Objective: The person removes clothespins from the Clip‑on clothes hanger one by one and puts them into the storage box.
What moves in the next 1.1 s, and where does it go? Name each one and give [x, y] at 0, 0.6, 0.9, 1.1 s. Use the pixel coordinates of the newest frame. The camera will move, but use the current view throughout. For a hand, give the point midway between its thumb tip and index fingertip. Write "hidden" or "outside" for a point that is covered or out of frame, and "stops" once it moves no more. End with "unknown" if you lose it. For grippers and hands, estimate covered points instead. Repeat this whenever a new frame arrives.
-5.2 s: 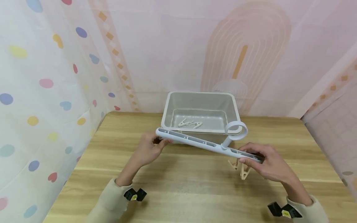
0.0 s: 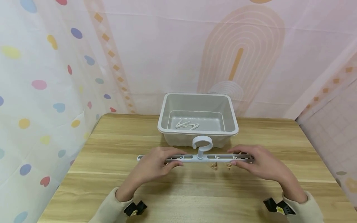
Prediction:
pale blue clip-on hanger: [200, 158] [188, 153] [182, 148] [179, 146]
pink clothespin: hidden [241, 160] [234, 150] [231, 148]
peach clothespin: [229, 166] [222, 160] [216, 153] [213, 150]
peach clothespin: [215, 166] [206, 162] [199, 155] [197, 153]
left hand: [177, 158] [167, 156] [162, 152] [159, 151]
right hand: [221, 158] [227, 147] [229, 142] [227, 143]

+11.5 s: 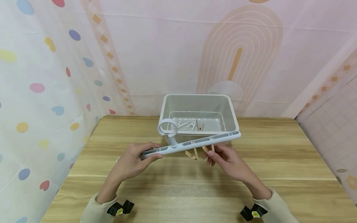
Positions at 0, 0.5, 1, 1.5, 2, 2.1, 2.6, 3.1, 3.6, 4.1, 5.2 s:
peach clothespin: [209, 151] [212, 151] [216, 149] [222, 148] [222, 149] [221, 149] [218, 148] [222, 148] [228, 144] [237, 129] [229, 110]
right hand: [198, 150] [201, 151] [205, 148] [209, 147] [209, 147] [209, 148] [208, 147] [212, 149] [219, 143] [224, 133] [218, 114]

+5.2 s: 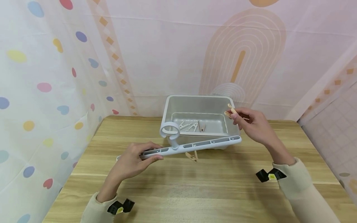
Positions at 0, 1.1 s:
peach clothespin: [231, 112] [225, 105]
right hand: [220, 115] [214, 107]

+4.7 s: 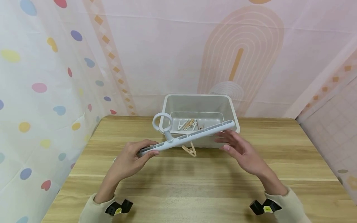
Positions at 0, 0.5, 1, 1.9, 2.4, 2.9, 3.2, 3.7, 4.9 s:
peach clothespin: [190, 151] [191, 151] [192, 151] [191, 151] [192, 151] [195, 150] [199, 150] stops
right hand: [213, 136] [204, 143] [197, 146] [184, 151] [183, 154] [186, 151] [190, 151] [191, 147] [191, 146]

